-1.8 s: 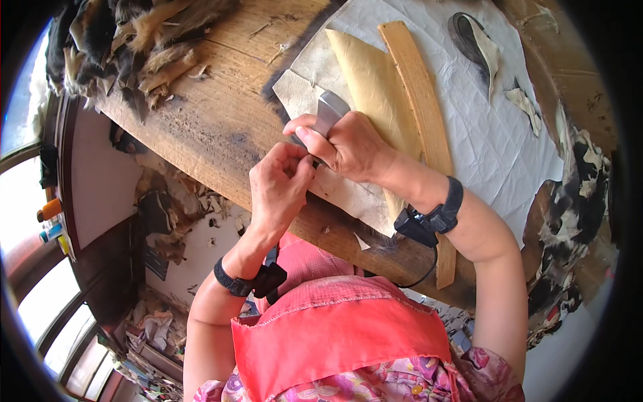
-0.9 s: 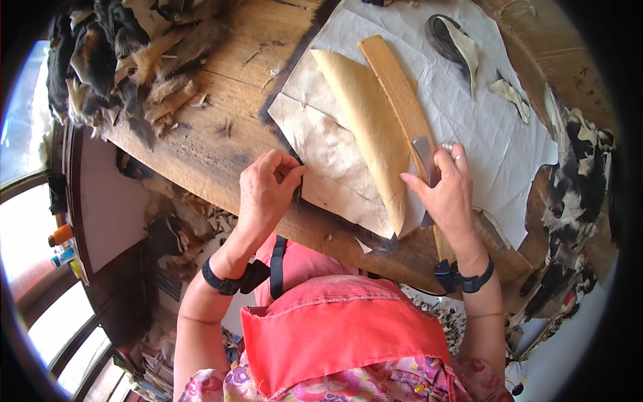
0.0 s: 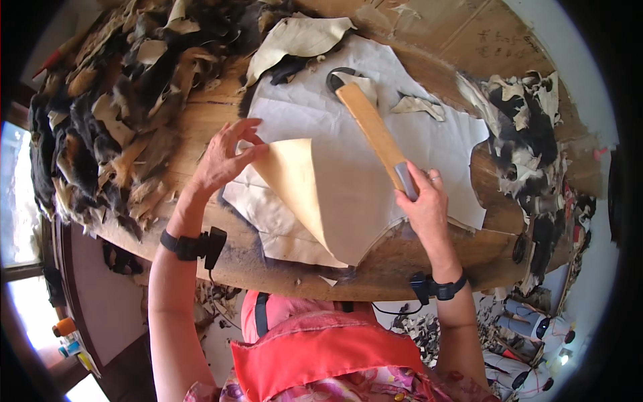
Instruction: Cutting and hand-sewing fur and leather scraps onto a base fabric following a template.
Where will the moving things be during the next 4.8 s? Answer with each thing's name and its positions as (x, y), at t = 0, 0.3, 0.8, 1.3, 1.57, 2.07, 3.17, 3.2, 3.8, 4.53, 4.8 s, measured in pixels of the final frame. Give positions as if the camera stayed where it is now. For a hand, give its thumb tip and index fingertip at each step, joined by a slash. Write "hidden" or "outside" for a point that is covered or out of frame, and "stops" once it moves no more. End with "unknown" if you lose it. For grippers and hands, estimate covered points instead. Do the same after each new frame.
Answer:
metal fur-cutting knife: (406, 182) (358, 221) (356, 223) (388, 233) (391, 210) (406, 205) stops
wooden ruler: (396, 166) (340, 212) (339, 214) (360, 215) (378, 199) (378, 190) stops
white and tan paper template: (357, 151) (338, 159) (335, 163) (348, 157) (376, 136) (372, 133) stops
tapered black fur scrap with white backing: hidden hidden hidden hidden hidden hidden hidden hidden (219, 35) (207, 209) (221, 256)
large black fur scrap: hidden hidden hidden hidden hidden hidden (151, 81) (149, 82) (140, 86) (129, 92) (129, 92)
left hand: (261, 149)/(260, 125) (200, 194)/(212, 185) (224, 239)/(238, 228) (233, 195)/(235, 198) (255, 154)/(246, 114) (198, 179)/(197, 164) (91, 83)/(93, 78) (88, 84)/(91, 78) (136, 67)/(141, 43) (185, 217)/(193, 208) (199, 242)/(205, 238)
right hand: (400, 192)/(410, 160) (358, 232)/(350, 202) (356, 232)/(346, 203) (384, 241)/(375, 214) (392, 221)/(381, 194) (375, 228)/(373, 204) (252, 199)/(247, 190) (239, 184)/(234, 176) (225, 43)/(227, 41) (262, 260)/(255, 244) (233, 271)/(241, 266)

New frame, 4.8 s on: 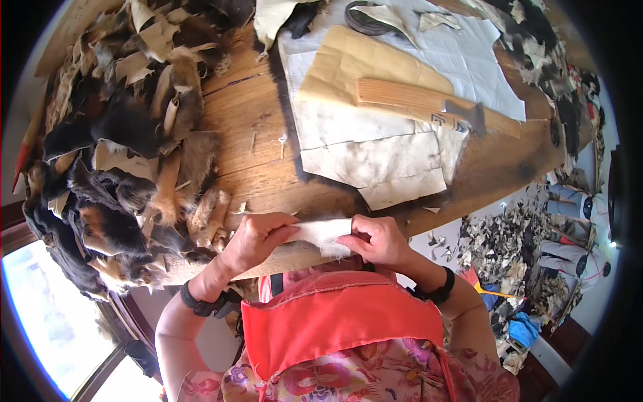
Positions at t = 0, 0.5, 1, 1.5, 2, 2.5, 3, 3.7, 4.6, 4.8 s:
tapered black fur scrap with white backing: (323, 234) (331, 203) (335, 201) (328, 199) (333, 197) (328, 199) (334, 135) stops
curled cream-backed dark fur scrap: (137, 5) (137, 5) (137, 5) (137, 5) (137, 5) (137, 5) outside (104, 46) (77, 44) (77, 44)
tan and black fur scrap: hidden hidden hidden hidden hidden hidden hidden hidden (169, 32) (156, 29)
left hand: (294, 232)/(298, 225) (305, 204)/(293, 206) (307, 182)/(300, 165) outside outside outside (149, 27)/(148, 10) (77, 56)/(89, 50) (159, 30)/(146, 20) (154, 30)/(149, 29)
right hand: (341, 243)/(346, 234) (363, 225)/(366, 228) (361, 200)/(365, 190) (370, 201)/(368, 198) (364, 200)/(369, 188) (363, 203)/(363, 191) (362, 144)/(367, 137) stops

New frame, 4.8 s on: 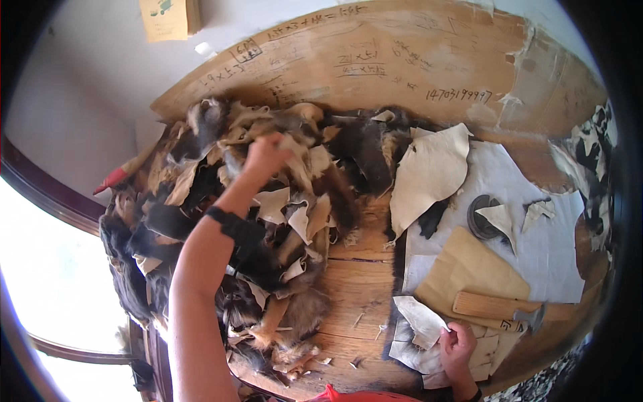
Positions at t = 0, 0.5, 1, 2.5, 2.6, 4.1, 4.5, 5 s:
tan and black fur scrap: (293, 156) (240, 135) (232, 148) stops
triangular brown and beige fur scrap: (337, 186) (337, 186) (335, 186) (369, 258) stops
grey-brown fur scrap: hidden (371, 151) (371, 151) (401, 191) (399, 193) (407, 203) stops
narrow black fur scrap: hidden hidden hidden hidden hidden (432, 286) (479, 247) (556, 244)
left hand: (290, 153)/(283, 145) (201, 118)/(218, 120) (311, 160)/(311, 150) (367, 202)/(383, 189) (360, 192)/(371, 176) (408, 286)/(407, 274) (355, 165)/(356, 160) (368, 118)/(373, 119)
right hand: (443, 330)/(449, 327) (443, 331)/(447, 327) (442, 333)/(447, 328) (442, 335)/(450, 328) (444, 336)/(452, 329) (462, 279)/(461, 279) (514, 262)/(514, 258) (549, 284)/(561, 269)

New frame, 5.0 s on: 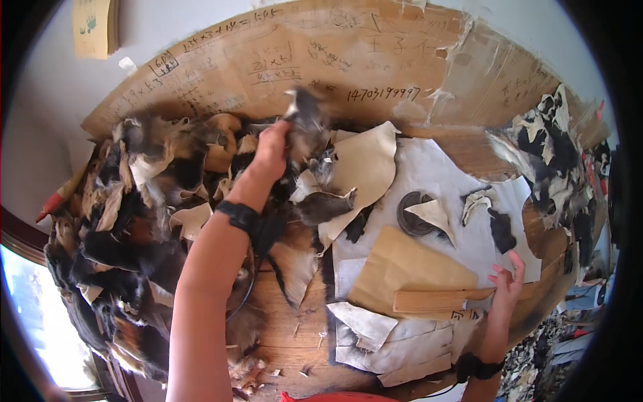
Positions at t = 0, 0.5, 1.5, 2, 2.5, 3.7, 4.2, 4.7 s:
broad charcoal fur scrap: (304, 119) (288, 156) (383, 235) (413, 207) stops
blue-black fur scrap with pale edges: hidden hidden hidden (270, 139) (289, 161) (367, 170) stops
black fur scrap with cream flap: hidden hidden hidden hidden hidden (233, 131) (194, 137) (185, 163)
left hand: (287, 124)/(293, 125) (289, 182)/(298, 149) (287, 208)/(291, 201) (270, 155)/(263, 145) (260, 167)/(267, 148) (221, 137)/(220, 128) (180, 132)/(190, 128) (170, 140)/(178, 132)
right hand: (500, 269)/(511, 253) (430, 270)/(427, 258) (412, 214)/(412, 211) (418, 212)/(433, 190) (322, 203)/(324, 180) (368, 183)/(376, 184) stops

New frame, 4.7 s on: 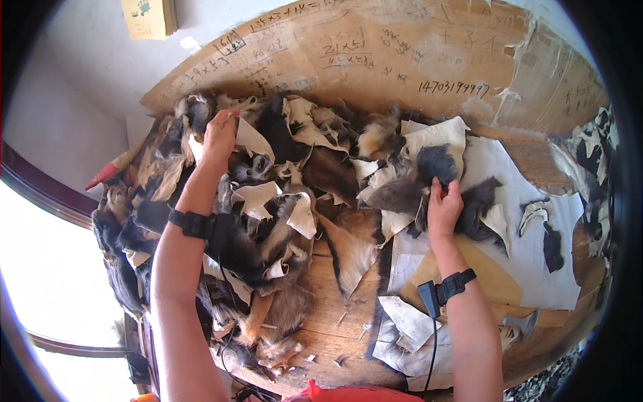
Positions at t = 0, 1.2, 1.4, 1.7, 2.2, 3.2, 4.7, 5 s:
long brown and black fur strip: hidden (280, 146) (214, 80) (209, 103) (209, 103) (209, 103) hidden hidden
long black fur scrap: (278, 131) (278, 131) (278, 131) (277, 131) (301, 123) (374, 222) stops
smooth blue-black fur scrap: hidden hidden hidden hidden hidden hidden (324, 188) (338, 156)
left hand: (236, 117)/(244, 110) (241, 113)/(241, 117) (174, 93)/(180, 92) (276, 146)/(263, 133) (283, 136)/(291, 113) (283, 172)/(283, 155) (286, 231)/(296, 198) (267, 199)/(269, 187)
right hand: (435, 180)/(441, 181) (436, 179)/(443, 181) (435, 178)/(442, 180) (436, 178)/(443, 179) (435, 179)/(441, 179) (435, 182)/(448, 175) (323, 172)/(324, 171) (350, 153)/(351, 145)

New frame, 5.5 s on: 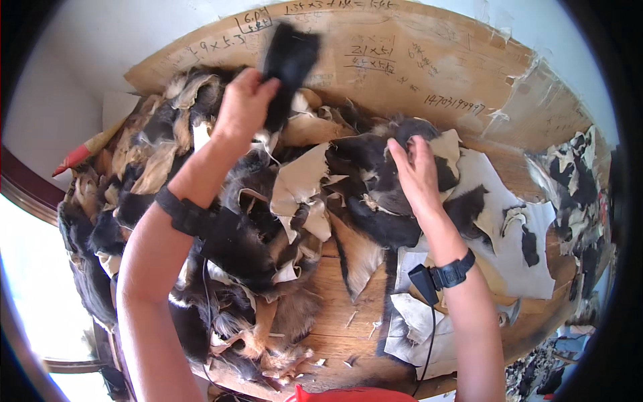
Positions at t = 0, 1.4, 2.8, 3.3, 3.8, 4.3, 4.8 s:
oblong dark fur scrap with cream backing: (288, 68) (402, 221) (391, 372) (410, 369) (412, 366) (409, 372) (405, 371)
left hand: (276, 83)/(275, 84) (392, 252)/(391, 224) (368, 359)/(364, 355) (416, 342)/(433, 329) (426, 336)/(440, 320) (414, 336)/(440, 318) (422, 334)/(439, 315)
right hand: (388, 141)/(403, 137) (436, 248)/(441, 187) (414, 371)/(422, 369) (430, 377)/(424, 372) (404, 371)/(398, 383) (401, 385)/(399, 392) (416, 387)/(418, 388)

